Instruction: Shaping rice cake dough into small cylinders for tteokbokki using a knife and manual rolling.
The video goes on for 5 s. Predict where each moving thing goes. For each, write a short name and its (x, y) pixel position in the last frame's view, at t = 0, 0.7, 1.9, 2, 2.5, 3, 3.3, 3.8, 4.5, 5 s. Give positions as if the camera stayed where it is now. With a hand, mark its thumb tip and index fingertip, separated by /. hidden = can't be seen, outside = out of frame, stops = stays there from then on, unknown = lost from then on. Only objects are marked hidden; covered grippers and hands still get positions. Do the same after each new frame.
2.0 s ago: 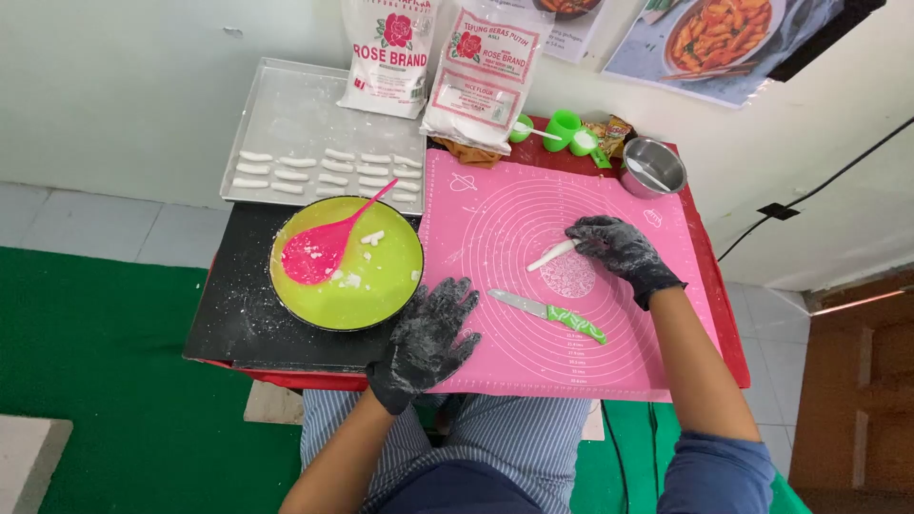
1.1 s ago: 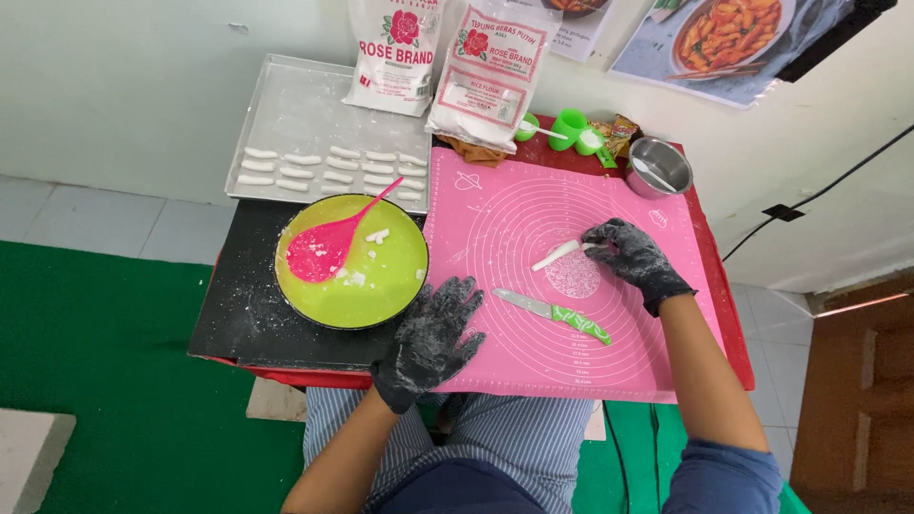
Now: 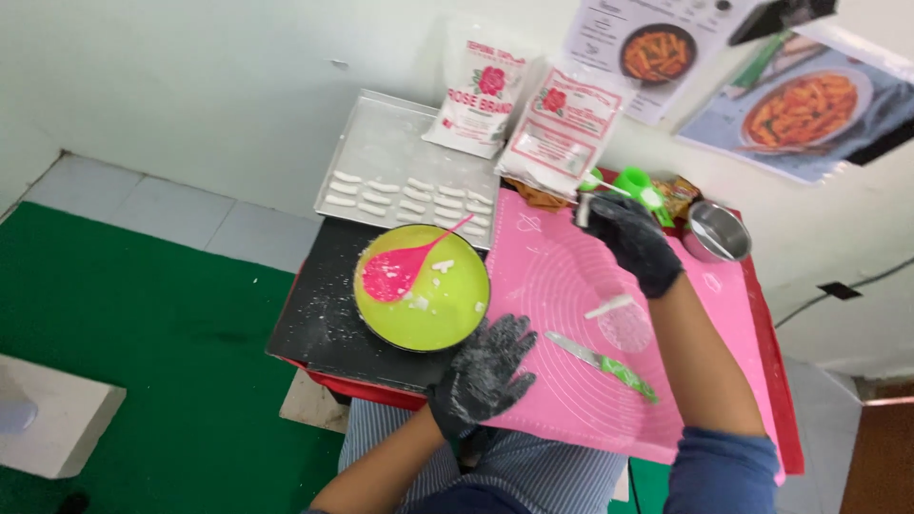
small white dough cylinder: (583, 210) hidden hidden hidden (391, 179) stops
right hand: (592, 200)/(588, 193) (390, 159)/(392, 164) (392, 177)/(396, 180) (384, 177)/(388, 175) (434, 160)/(449, 176) (673, 303)/(673, 288) (650, 334)/(643, 313) (611, 312)/(603, 290) (619, 311)/(613, 295) (628, 308)/(623, 292)

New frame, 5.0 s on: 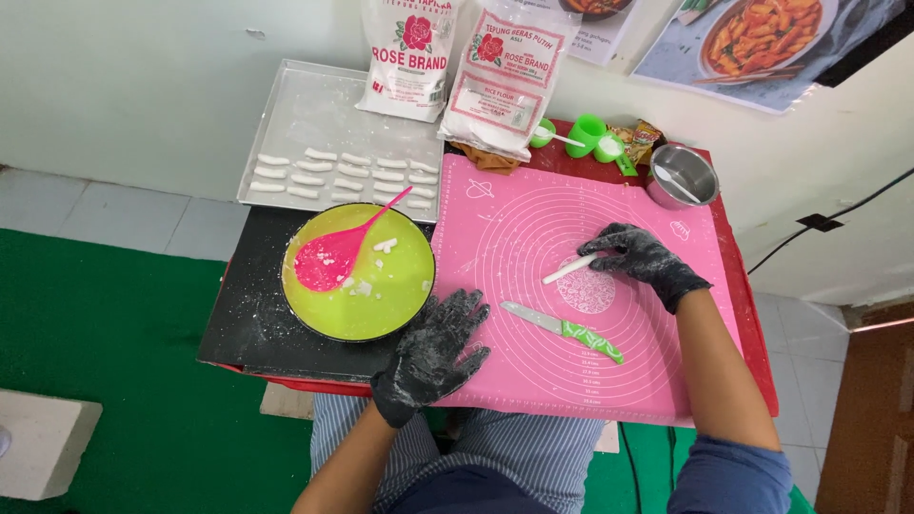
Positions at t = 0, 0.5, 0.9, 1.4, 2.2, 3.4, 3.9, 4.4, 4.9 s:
right hand: (589, 266)/(584, 249) (596, 258)/(593, 242) (568, 280)/(564, 257) (579, 266)/(576, 252) (588, 261)/(583, 249) (587, 267)/(581, 254) (594, 275)/(573, 259) (627, 274)/(604, 246) (602, 291)/(594, 268)

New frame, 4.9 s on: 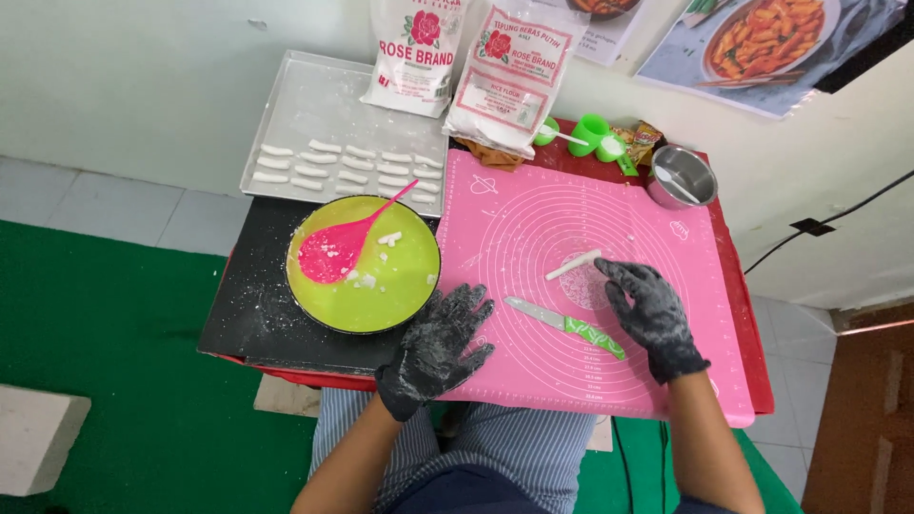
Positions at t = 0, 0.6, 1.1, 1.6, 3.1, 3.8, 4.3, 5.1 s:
knife with green handle: (564, 323) (564, 323) (564, 323) (565, 324) (583, 317) (607, 308) (657, 283) (658, 284)
right hand: (604, 288)/(596, 265) (574, 271)/(568, 252) (592, 261)/(586, 246) (577, 334)/(583, 304) (586, 337)/(586, 310) (610, 319)/(612, 306) (655, 295)/(665, 278) (658, 291)/(667, 273)

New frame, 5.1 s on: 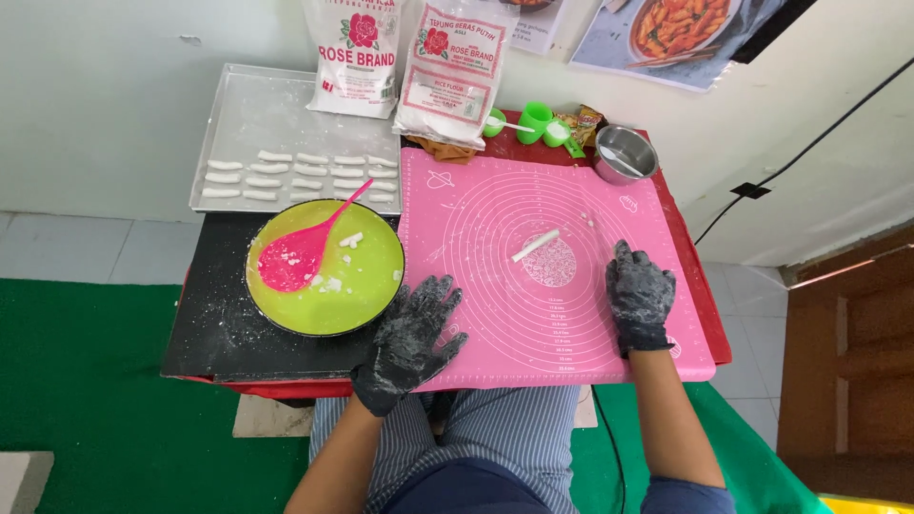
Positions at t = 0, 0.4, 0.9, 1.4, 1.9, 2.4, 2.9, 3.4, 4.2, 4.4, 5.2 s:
knife with green handle: (613, 256) (571, 282) (567, 285) (566, 286) (567, 285) (565, 286) (565, 286) (563, 286) (567, 285) (583, 276) (621, 272)
right hand: (615, 263)/(621, 245) (576, 299)/(580, 278) (570, 306)/(573, 283) (569, 307)/(571, 284) (569, 306)/(572, 284) (568, 307)/(570, 285) (566, 305)/(573, 282) (563, 303)/(568, 281) (570, 299)/(572, 283) (586, 289)/(586, 277) (622, 276)/(629, 270)

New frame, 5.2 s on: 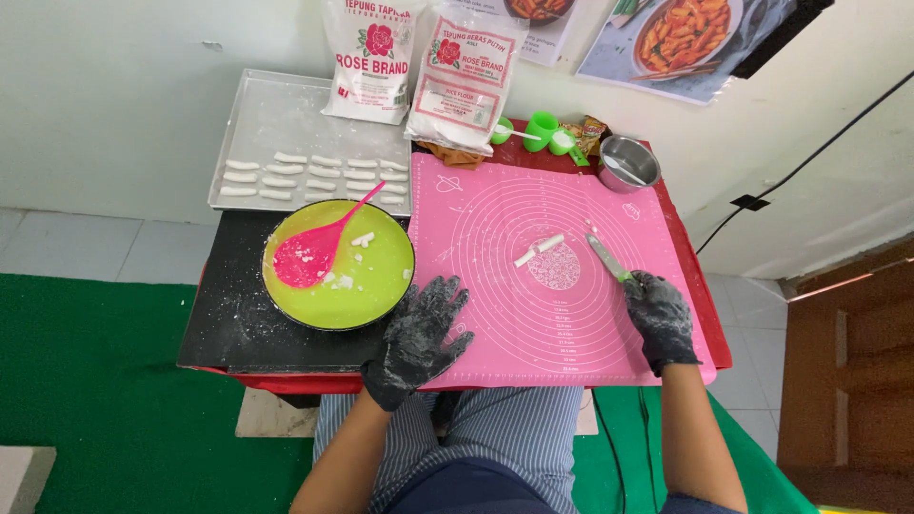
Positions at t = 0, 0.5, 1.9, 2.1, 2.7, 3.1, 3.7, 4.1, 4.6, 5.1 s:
small white dough cylinder: (524, 258) (524, 258) (524, 267) (527, 263) (472, 188) (293, 136) hidden hidden hidden (249, 156)
left hand: (463, 338)/(467, 294) (468, 341)/(466, 294) (468, 335)/(469, 293) (469, 336)/(467, 293) (469, 337)/(465, 290) (466, 328)/(456, 288) (477, 355)/(466, 315) (390, 384)/(382, 346) (492, 376)/(483, 338) (459, 330)/(450, 290)
right hand: (624, 280)/(631, 275) (609, 282)/(615, 263) (533, 274)/(529, 265) (539, 261)/(535, 254) (477, 177)/(471, 170) (289, 129)/(291, 128) (244, 136)/(244, 136) (237, 145)/(241, 146) (225, 149)/(235, 149) (271, 126)/(293, 132)

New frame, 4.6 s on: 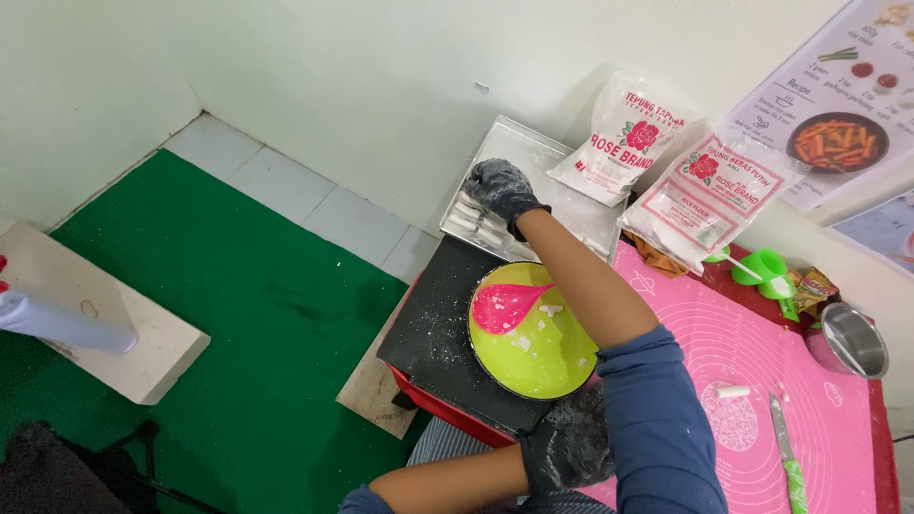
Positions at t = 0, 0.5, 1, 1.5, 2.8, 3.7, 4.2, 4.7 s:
knife with green handle: (788, 460) (788, 460) (788, 460) (788, 460) (790, 459) (758, 466) stops
left hand: outside/(635, 469) (633, 463)/(637, 417) (627, 466)/(642, 420) stops
right hand: (467, 187)/(471, 187) (540, 201)/(557, 213) (804, 369)/(801, 346) (740, 416)/(737, 391) (779, 484)/(794, 467) (753, 491)/(765, 468) stops

